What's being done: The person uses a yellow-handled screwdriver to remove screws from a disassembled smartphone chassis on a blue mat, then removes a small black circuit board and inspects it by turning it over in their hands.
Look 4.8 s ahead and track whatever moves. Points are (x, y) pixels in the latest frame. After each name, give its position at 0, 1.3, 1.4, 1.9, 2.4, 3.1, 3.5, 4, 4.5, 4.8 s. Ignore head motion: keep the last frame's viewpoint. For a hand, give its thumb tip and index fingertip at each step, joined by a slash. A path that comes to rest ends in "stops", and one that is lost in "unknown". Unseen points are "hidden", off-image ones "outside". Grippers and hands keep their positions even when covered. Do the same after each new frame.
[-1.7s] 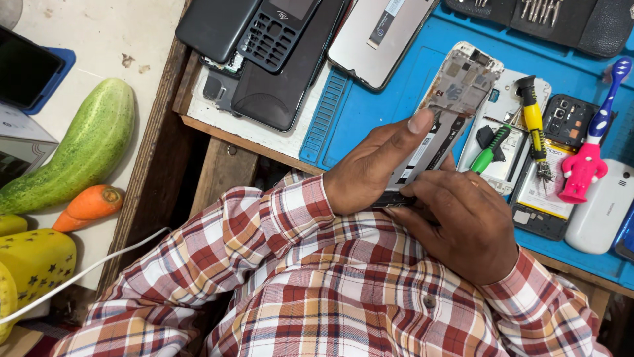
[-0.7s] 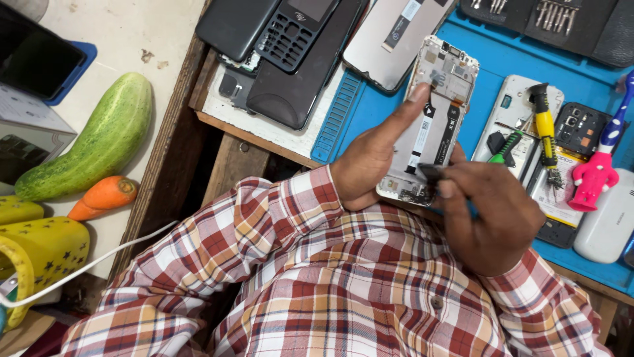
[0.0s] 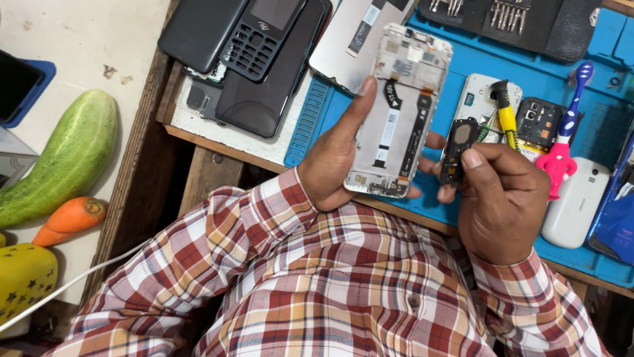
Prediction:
white smartphone chassis with flex cables: (399, 111) (403, 102) (408, 104) (411, 105) (408, 119) (415, 116) (410, 95) (408, 87) (405, 85) (403, 86)
small black circuit board with speaker: (458, 151) (464, 147) (471, 145) (480, 138) (472, 144) (480, 142) (486, 138) (481, 134) (479, 136) (474, 139)
left hand: (364, 79)/(430, 101) (395, 120)/(408, 83) (399, 124)/(411, 83) (398, 122)/(409, 83) (391, 100)/(411, 103) (399, 131)/(402, 50) (382, 111)/(387, 48) (380, 103)/(382, 47) (376, 101)/(379, 45) (374, 99)/(379, 46)
right hand: (471, 154)/(456, 158) (476, 153)/(478, 149) (482, 149)/(483, 141) (491, 142)/(502, 125) (488, 146)/(498, 123) (500, 142)/(501, 132) (503, 141)/(497, 133) (491, 146)/(492, 133) (478, 148)/(487, 137) (477, 152)/(483, 139)

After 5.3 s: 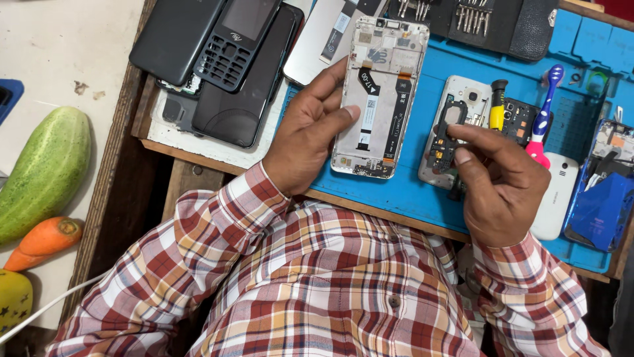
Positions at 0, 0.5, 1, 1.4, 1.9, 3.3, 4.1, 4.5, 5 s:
white smartphone chassis with flex cables: (379, 98) (381, 111) stops
small black circuit board with speaker: (447, 135) (442, 141) (431, 143) (420, 154) (433, 147) (425, 150) (419, 149) (416, 149) (412, 149)
left hand: (356, 113)/(358, 55) (381, 135)/(376, 69) (405, 177)/(405, 151) (400, 177)/(404, 155) (394, 167)/(407, 136) (389, 154)/(395, 139) (381, 141)/(394, 130) (377, 135)/(392, 127) (376, 131)/(393, 122)
right hand: (463, 153)/(461, 136) (449, 162)/(455, 134) (433, 172)/(464, 125) (422, 181)/(452, 128) (442, 163)/(466, 126) (446, 163)/(468, 134) (443, 163)/(460, 143) (438, 165)/(457, 149) (432, 167)/(454, 151)

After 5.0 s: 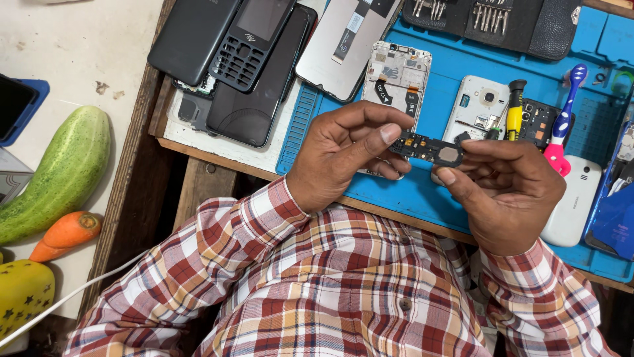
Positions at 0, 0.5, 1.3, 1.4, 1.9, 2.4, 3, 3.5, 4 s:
small black circuit board with speaker: (426, 150) (425, 151) (433, 145) (439, 142) (436, 146) (430, 155) (427, 155) (428, 151) (429, 149)
left hand: (389, 131)/(407, 122) (388, 131)/(403, 120) (369, 108)/(404, 113) (364, 104)/(401, 111) (401, 157)/(412, 119) (392, 141)/(398, 148) (388, 136)/(387, 152) (387, 136)/(389, 149) (397, 148)/(401, 147)
right hand: (446, 168)/(470, 152) (444, 170)/(467, 153) (453, 166)/(477, 151) (458, 163)/(482, 149) (456, 166)/(479, 151) (471, 162)/(465, 166) (473, 163)/(459, 162) (462, 167)/(461, 158) (465, 165)/(461, 164)

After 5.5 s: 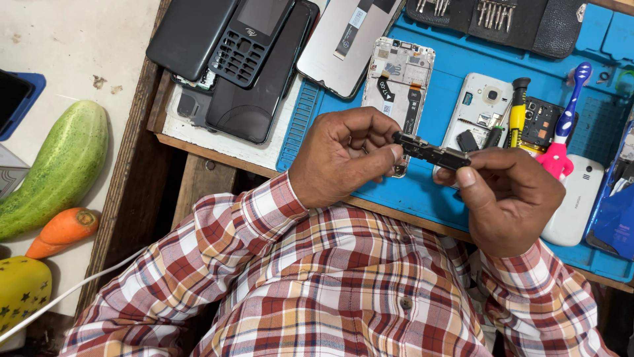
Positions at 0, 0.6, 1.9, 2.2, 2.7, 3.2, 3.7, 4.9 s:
small black circuit board with speaker: (431, 153) (428, 154) (440, 159) (443, 163) (442, 162) (441, 163) (440, 164) (437, 172)
left hand: (398, 153)/(401, 144) (396, 152)/(397, 144) (412, 171)/(406, 167) (412, 174)/(407, 171) (413, 174)/(412, 166) (412, 174)/(411, 162) (411, 170)/(409, 161) (401, 155)/(420, 132)
right hand: (467, 167)/(467, 168) (463, 169)/(464, 169) (451, 169)/(459, 146) (449, 171)/(458, 150) (450, 171)/(458, 152) (449, 172)/(459, 153) (447, 173)/(458, 154) (443, 176)/(452, 179)

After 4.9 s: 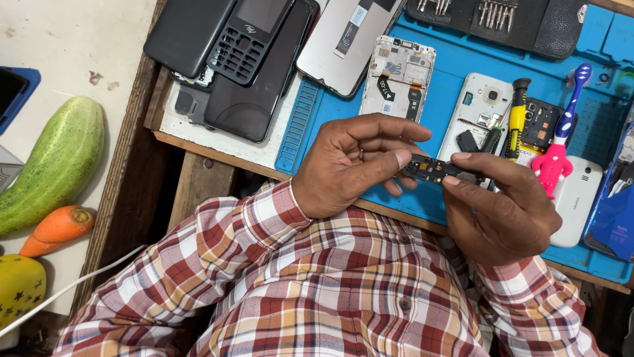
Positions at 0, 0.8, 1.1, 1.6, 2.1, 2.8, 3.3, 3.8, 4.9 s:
small black circuit board with speaker: (439, 172) (431, 166) (448, 155) (449, 156) (450, 159) (451, 176) (451, 213) (448, 205) (445, 199)
left hand: (403, 155)/(422, 132) (397, 144)/(408, 130) (405, 157)/(418, 146) (413, 166)/(410, 160) (414, 170)/(410, 165) (416, 178)/(412, 166) (426, 209)/(426, 192) (422, 206)/(419, 190) (415, 201)/(415, 182)
right hand: (444, 176)/(453, 179) (446, 172)/(466, 166) (455, 168)/(463, 154) (457, 164)/(462, 146) (456, 167)/(464, 157) (450, 181)/(471, 170) (452, 207)/(482, 201) (437, 212)/(478, 199) (451, 196)/(472, 189)

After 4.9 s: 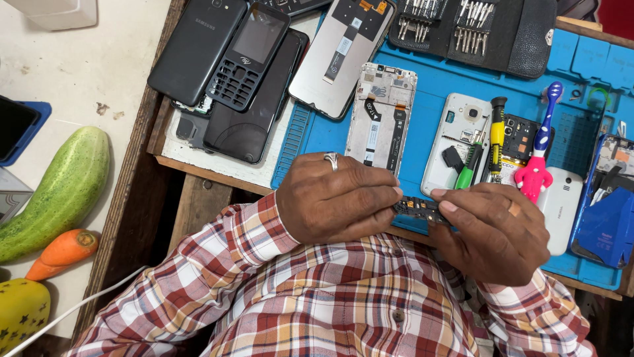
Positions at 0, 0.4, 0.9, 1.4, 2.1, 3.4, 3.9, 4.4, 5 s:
small black circuit board with speaker: (424, 210) (428, 176) (423, 171) (420, 173) (414, 168) (410, 180) (408, 187) (407, 186) (413, 183)
left hand: (395, 213)/(393, 195) (393, 181)/(393, 170) (391, 175)/(388, 167) (388, 174)/(386, 168) (384, 167)/(398, 146) (385, 170)/(398, 162) (391, 183)/(394, 169) (390, 182)/(393, 169) (393, 189)/(398, 166)
right hand: (432, 207)/(449, 199) (440, 190)/(439, 170) (438, 183)/(434, 161) (432, 187)/(431, 165) (419, 194)/(425, 176) (419, 196)/(426, 169) (416, 196)/(425, 178) (417, 198)/(422, 176) (425, 198)/(429, 174)

